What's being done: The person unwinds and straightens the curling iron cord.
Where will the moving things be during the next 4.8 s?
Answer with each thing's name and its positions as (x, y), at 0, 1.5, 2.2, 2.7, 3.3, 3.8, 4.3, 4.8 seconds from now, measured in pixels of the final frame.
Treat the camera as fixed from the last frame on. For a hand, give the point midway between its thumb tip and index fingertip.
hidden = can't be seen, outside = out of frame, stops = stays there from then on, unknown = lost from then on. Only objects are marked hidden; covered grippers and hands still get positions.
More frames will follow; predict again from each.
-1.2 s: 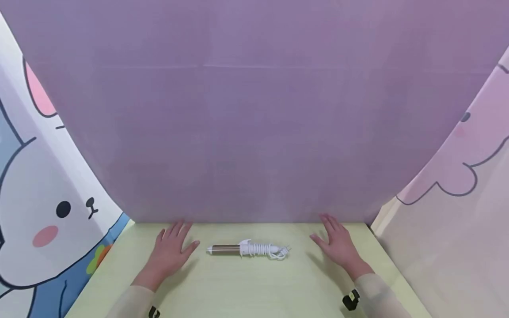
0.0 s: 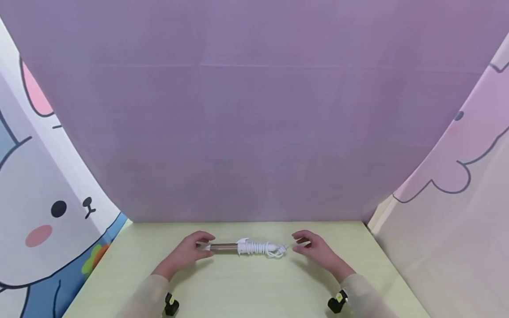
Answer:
left hand: (212, 246) (223, 250) (224, 244) stops
right hand: (292, 242) (280, 249) (282, 240) (280, 239) (282, 238) (280, 241) stops

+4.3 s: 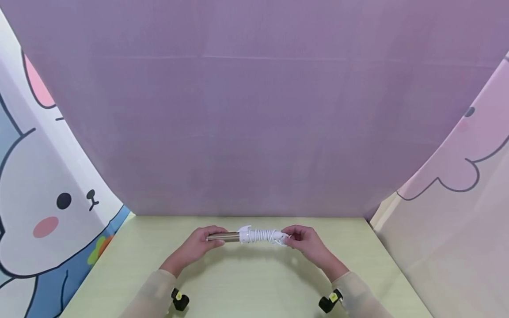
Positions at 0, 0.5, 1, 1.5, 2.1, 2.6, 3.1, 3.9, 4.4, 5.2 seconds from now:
right hand: (281, 238) (281, 241) (281, 241) (280, 240) (281, 243) (283, 239) (286, 237) (288, 234) (284, 244) (289, 231)

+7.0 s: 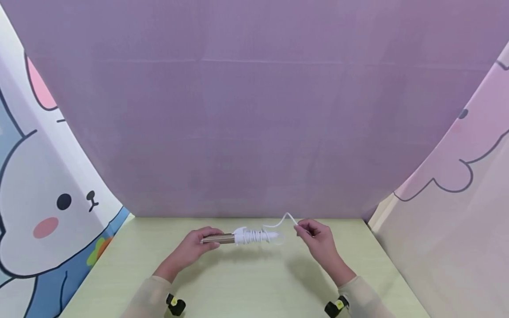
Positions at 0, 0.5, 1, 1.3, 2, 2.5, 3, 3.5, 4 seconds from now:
white and gold curling iron with cord: (240, 237) (240, 240) (237, 234) (235, 232) (232, 230) (233, 230) (234, 230) (234, 230) (235, 234)
right hand: (294, 229) (301, 227) (300, 238) (301, 245) (300, 253) (295, 244) (275, 247) (277, 247) (286, 227)

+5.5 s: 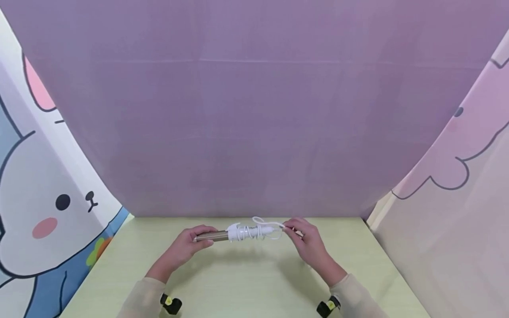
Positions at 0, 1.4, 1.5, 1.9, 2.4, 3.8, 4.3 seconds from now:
right hand: (281, 230) (281, 245) (280, 249) (279, 262) (276, 266) (272, 233) (285, 219)

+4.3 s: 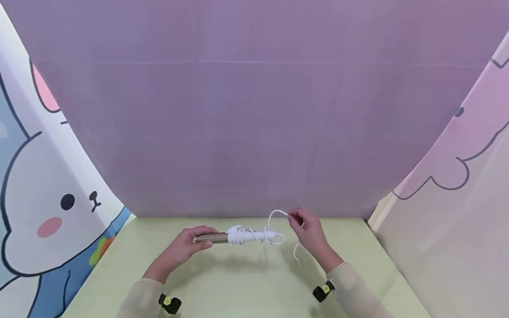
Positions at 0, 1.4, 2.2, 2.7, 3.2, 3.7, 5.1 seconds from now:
right hand: (286, 219) (267, 262) (276, 234) (285, 218) (287, 220) (286, 236) (271, 240)

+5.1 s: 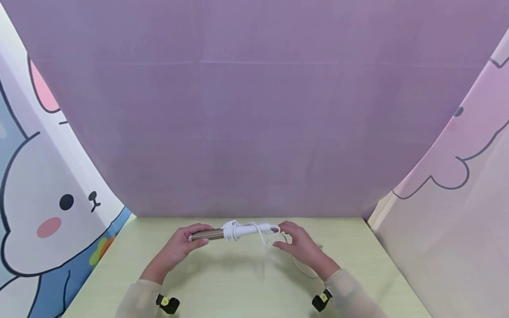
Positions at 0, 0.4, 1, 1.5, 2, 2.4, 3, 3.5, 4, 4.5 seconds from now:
right hand: (271, 239) (266, 248) (270, 244) (281, 220) (274, 241) (268, 258) (269, 253) (278, 231) (286, 225) (280, 250)

